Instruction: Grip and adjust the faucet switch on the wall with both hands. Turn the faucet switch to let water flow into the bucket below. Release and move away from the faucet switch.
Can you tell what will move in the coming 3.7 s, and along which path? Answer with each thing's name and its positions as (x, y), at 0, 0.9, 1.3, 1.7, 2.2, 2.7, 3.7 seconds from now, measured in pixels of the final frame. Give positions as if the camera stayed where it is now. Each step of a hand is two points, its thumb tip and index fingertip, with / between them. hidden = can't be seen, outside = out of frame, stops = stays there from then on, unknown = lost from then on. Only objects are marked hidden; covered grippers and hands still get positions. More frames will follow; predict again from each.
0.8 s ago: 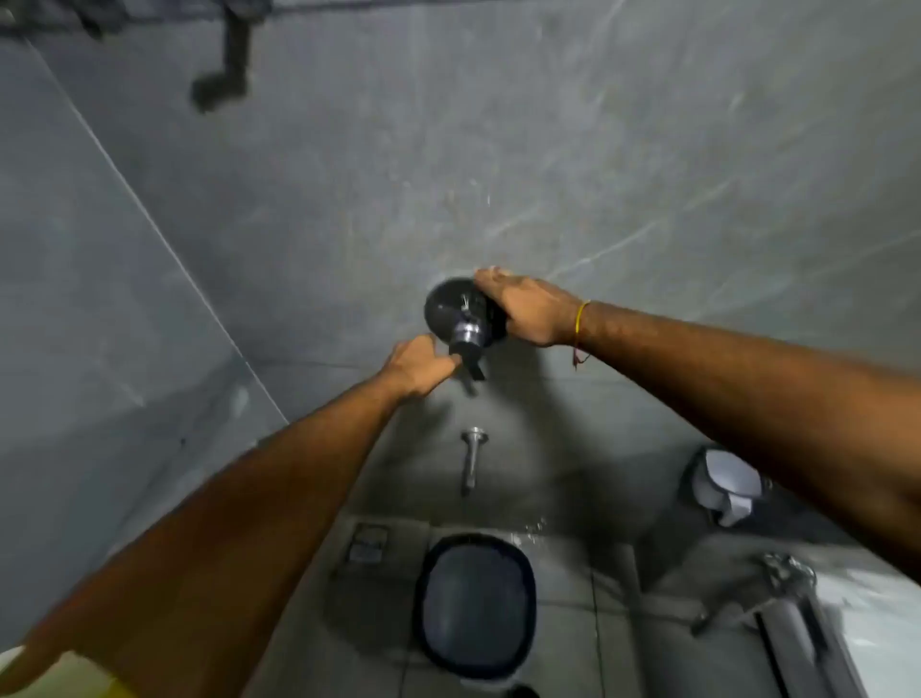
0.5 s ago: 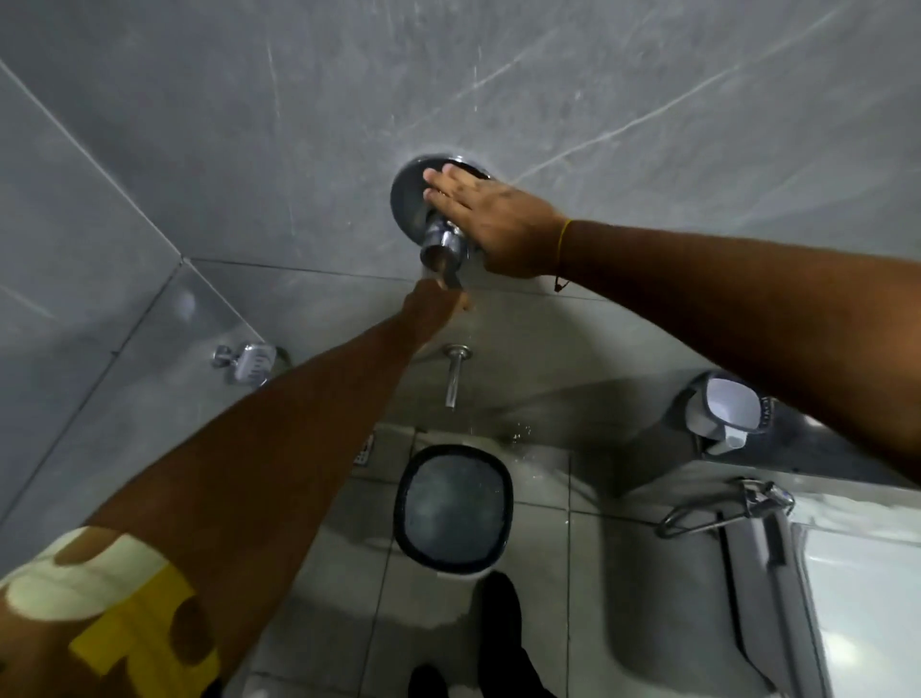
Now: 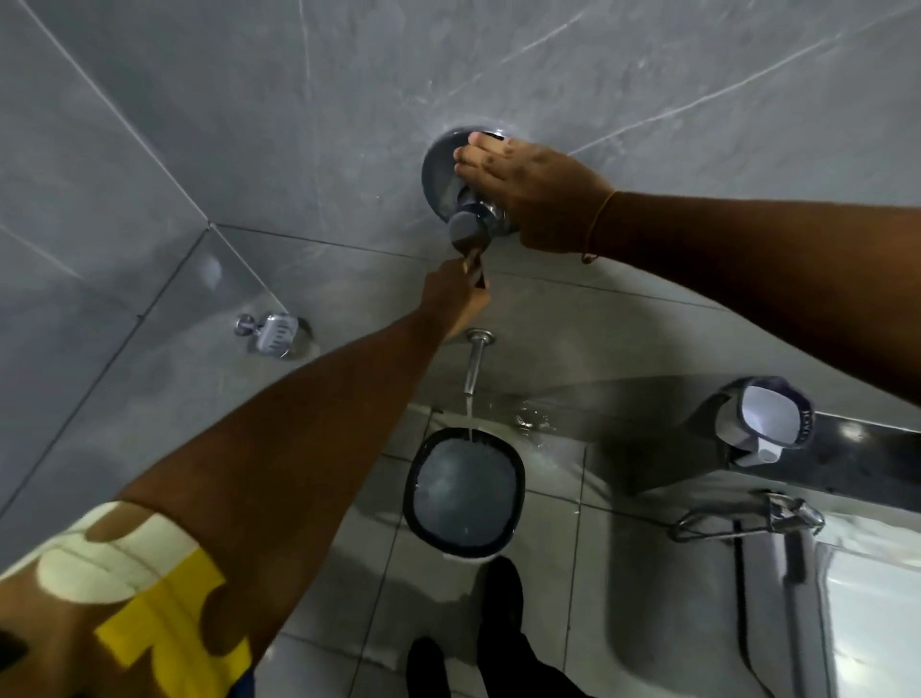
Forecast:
left hand: (486, 283)/(473, 277) (464, 307)/(464, 291) (463, 307)/(466, 296) (463, 306)/(466, 302) (465, 305)/(467, 299) (464, 305)/(466, 298) (513, 314)/(457, 262)
right hand: (500, 202)/(465, 157) (503, 205)/(460, 163) (510, 216)/(460, 167) (512, 214)/(462, 163) (515, 215)/(462, 162) (514, 211)/(461, 160) (479, 173)/(496, 173)

